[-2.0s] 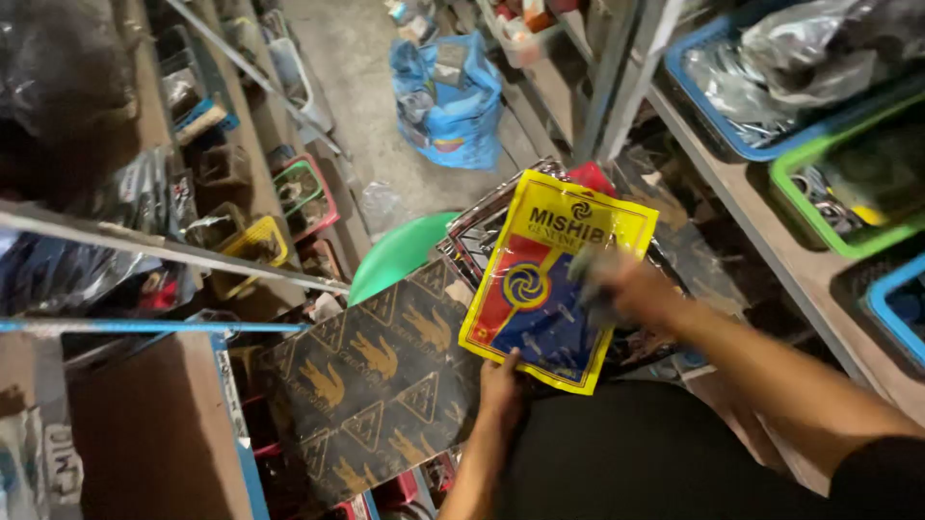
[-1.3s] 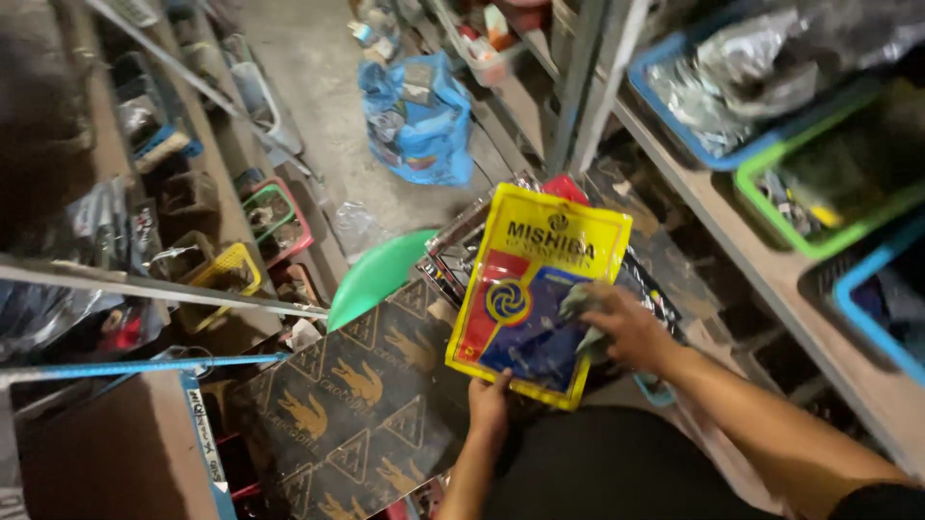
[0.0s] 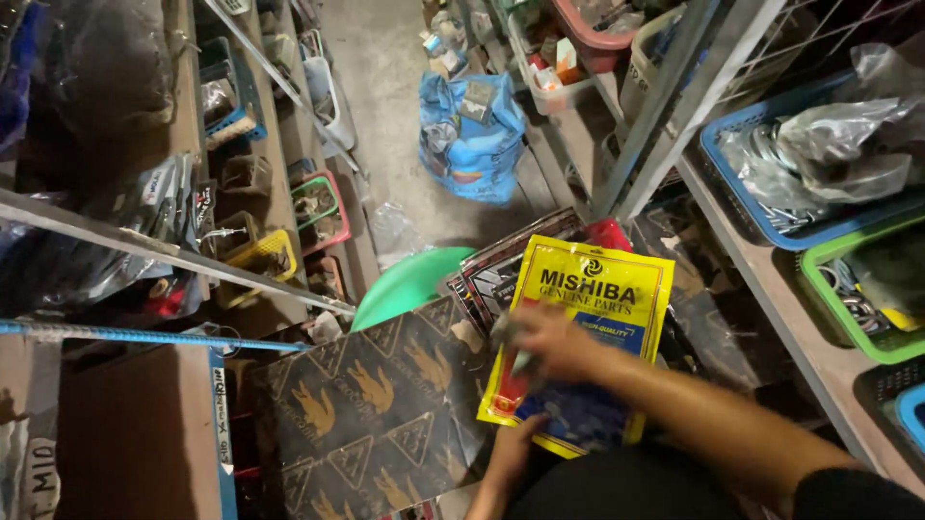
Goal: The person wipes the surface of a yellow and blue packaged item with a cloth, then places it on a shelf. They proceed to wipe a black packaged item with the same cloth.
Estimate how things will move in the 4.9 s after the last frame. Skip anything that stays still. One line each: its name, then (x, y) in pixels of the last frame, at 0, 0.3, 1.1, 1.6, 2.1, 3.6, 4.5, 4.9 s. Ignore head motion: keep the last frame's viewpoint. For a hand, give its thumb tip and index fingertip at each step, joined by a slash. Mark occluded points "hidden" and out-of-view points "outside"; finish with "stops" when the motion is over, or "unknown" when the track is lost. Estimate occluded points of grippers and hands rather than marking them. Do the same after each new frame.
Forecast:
gray-green wiping cloth: (512, 342) (553, 273) (566, 369) (615, 285) (558, 293) (601, 317) (563, 394) (604, 293)
left hand: (540, 421)/(543, 415) (544, 417)/(541, 406) (561, 415)/(553, 407) (566, 416)/(559, 413) (566, 417)/(556, 423) (552, 395)/(544, 400) (545, 392)/(542, 404) (552, 392)/(547, 392)
right hand: (525, 373)/(511, 352) (559, 293)/(546, 267) (576, 416)/(561, 366) (629, 309)/(614, 286) (556, 304)/(550, 268) (613, 338)/(592, 309) (586, 425)/(566, 405) (602, 314)/(599, 276)

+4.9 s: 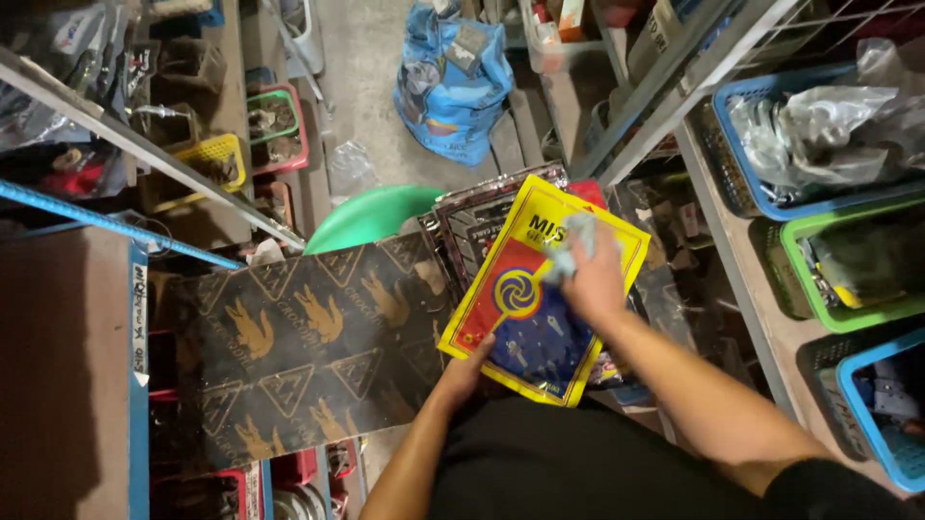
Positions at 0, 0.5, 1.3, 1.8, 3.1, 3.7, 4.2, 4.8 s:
yellow and blue Mishiba package: (545, 290) (549, 290) (541, 290) (546, 270) (538, 292) (533, 302) (530, 306) (534, 297)
gray-green wiping cloth: (569, 246) (517, 246) (518, 248) (499, 332) (558, 271) (550, 284) (543, 289) (543, 288)
left hand: (503, 335)/(495, 339) (513, 348)/(504, 354) (500, 349)/(487, 347) (484, 351)/(490, 343) (490, 364)/(491, 359) (488, 374)/(489, 361) (486, 378)/(489, 376) (482, 375)/(481, 365)
right hand: (564, 266)/(568, 228) (528, 271)/(509, 241) (533, 263)/(526, 252) (520, 362)/(500, 336) (554, 303)/(560, 269) (550, 313)/(548, 277) (538, 317)/(540, 282) (538, 314)/(548, 286)

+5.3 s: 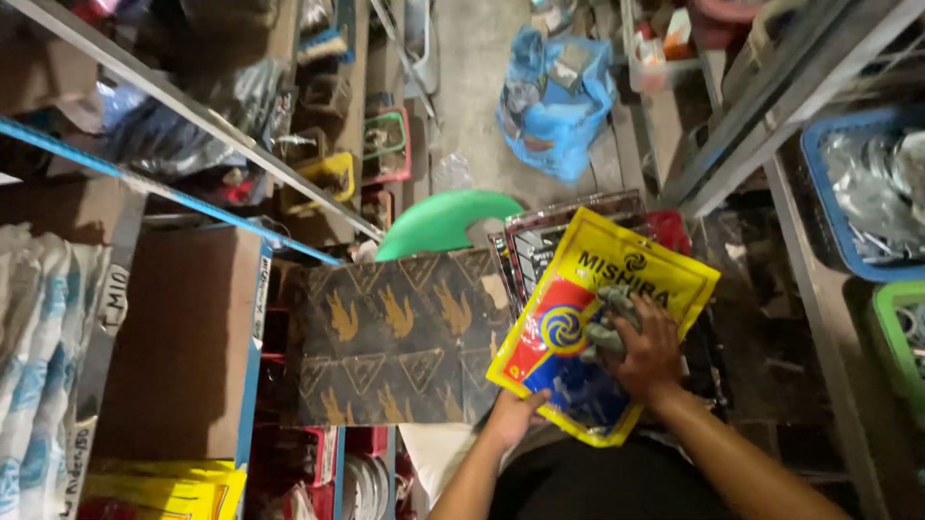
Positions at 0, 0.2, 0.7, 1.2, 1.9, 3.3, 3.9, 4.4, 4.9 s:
yellow and blue Mishiba package: (604, 326) (602, 329) (600, 322) (597, 321) (602, 318) (603, 311) (593, 309) (598, 304) (604, 307)
gray-green wiping cloth: (610, 321) (608, 320) (604, 319) (608, 310) (605, 312) (556, 362) (548, 339) (593, 348) (601, 316)
left hand: (544, 396)/(544, 386) (544, 396)/(544, 388) (542, 394)/(545, 389) (542, 399)/(541, 382) (547, 396)/(546, 367) (549, 384)/(544, 369) (547, 376)/(537, 358) (580, 363)/(594, 345) (607, 324)/(617, 295)
right hand: (604, 344)/(613, 314) (603, 346)/(611, 311) (598, 345)/(609, 310) (593, 339)/(611, 307) (588, 336)/(610, 298) (565, 390)/(554, 362) (560, 383)/(546, 342) (616, 333)/(590, 279) (641, 297)/(643, 282)

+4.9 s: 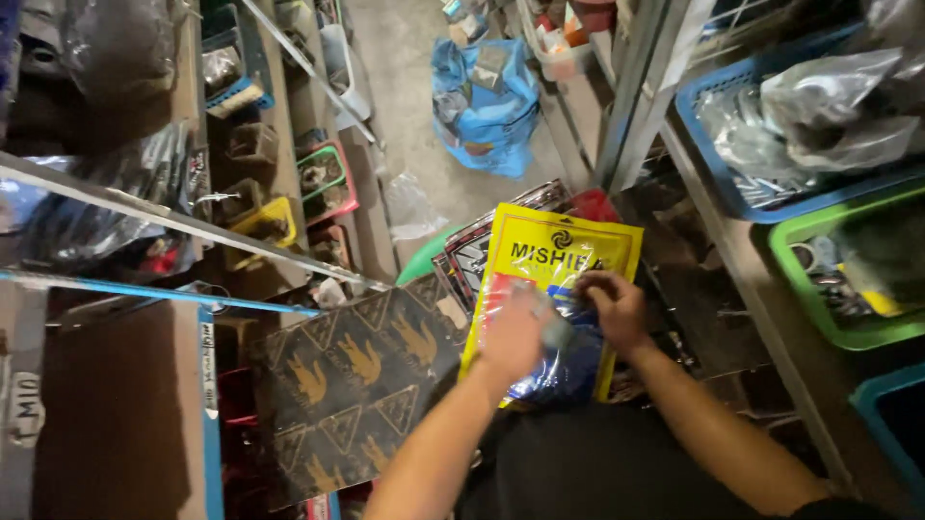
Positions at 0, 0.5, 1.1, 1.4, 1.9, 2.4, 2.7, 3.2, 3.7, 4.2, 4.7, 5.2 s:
yellow and blue Mishiba package: (554, 309) (557, 303) (553, 295) (556, 299) (563, 299) (562, 298) (564, 294) (570, 295) (565, 298) (560, 293) (555, 299) (550, 303)
gray-green wiping cloth: (546, 321) (506, 277) (517, 313) (547, 358) (522, 312) (486, 374) (505, 388) (509, 269) (533, 294) (504, 300) (559, 330) (539, 299)
left hand: (553, 328)/(556, 297) (507, 300)/(502, 253) (515, 343)/(513, 287) (559, 393)/(553, 332) (536, 346)/(525, 285) (487, 391)/(470, 343) (510, 418)/(495, 365) (516, 280)/(504, 248) (561, 347)/(575, 291) (510, 326)/(484, 274) (551, 356)/(541, 295) (524, 358)/(500, 313)
right hand: (586, 291)/(584, 276) (585, 289)/(581, 279) (582, 292)/(574, 282) (585, 296)/(576, 286) (587, 297)/(579, 286) (589, 298)/(579, 289) (591, 297)/(581, 287) (591, 293)/(583, 284) (585, 280)/(589, 271) (569, 290)/(570, 279) (561, 293)/(567, 286) (557, 292)/(546, 265)

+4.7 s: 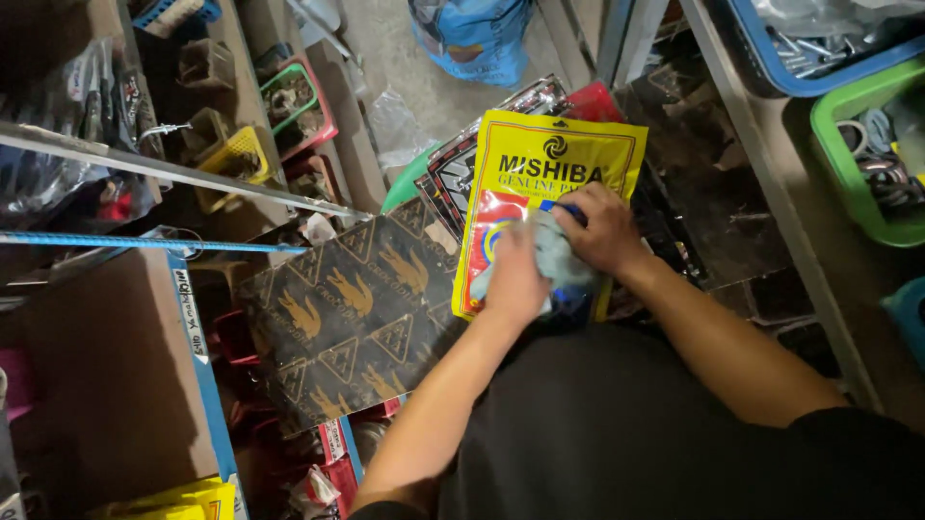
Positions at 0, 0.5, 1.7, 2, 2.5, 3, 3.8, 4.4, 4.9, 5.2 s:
gray-green wiping cloth: (554, 253) (530, 220) (507, 217) (480, 244) (520, 189) (558, 191) (520, 243) (479, 242) (498, 218) (501, 226)
left hand: (546, 280)/(534, 217) (516, 283)/(490, 239) (523, 322)/(478, 264) (515, 323)/(478, 270) (520, 321)/(474, 261) (523, 321)/(476, 260) (516, 320)/(472, 261) (515, 321)/(478, 277) (522, 321)/(476, 263) (520, 320)/(474, 262)
right hand: (555, 213)/(561, 205) (549, 211)/(536, 182) (503, 222)/(483, 183) (486, 257)/(465, 227) (520, 214)/(501, 170) (570, 210)/(558, 169) (531, 258)/(503, 230) (489, 257)/(458, 230) (510, 219)/(490, 185) (502, 235)/(491, 207)

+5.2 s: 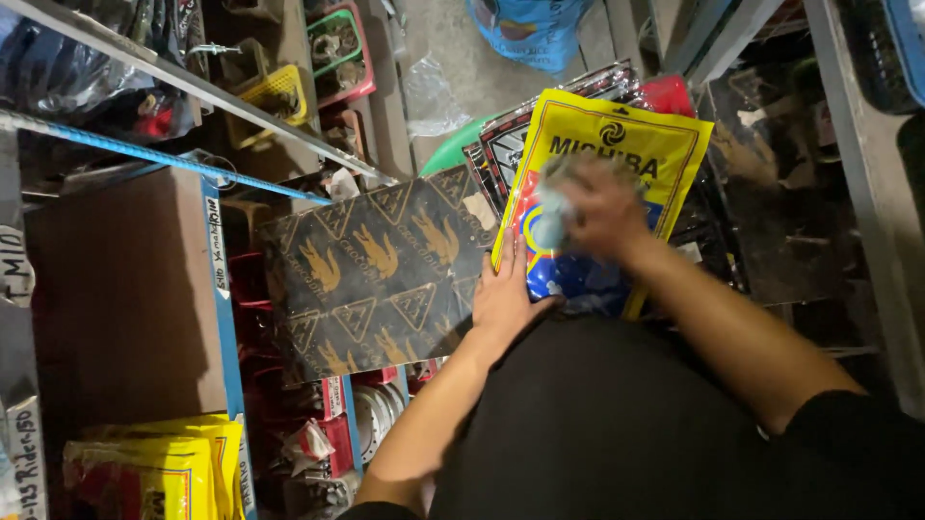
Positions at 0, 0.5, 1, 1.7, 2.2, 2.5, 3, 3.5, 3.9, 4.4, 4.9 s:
gray-green wiping cloth: (558, 204) (540, 236) (545, 230) (553, 232) (570, 208) (581, 211) (584, 209) (562, 222) (536, 238) (533, 215) (536, 193)
right hand: (557, 212)/(552, 182) (546, 259)/(527, 227) (548, 242)/(532, 212) (556, 250)/(552, 226) (561, 222)/(552, 196) (577, 209)/(565, 188) (587, 210)/(572, 186) (564, 219)/(545, 198) (536, 257)/(524, 241) (523, 227)/(517, 209) (533, 204)/(522, 177)

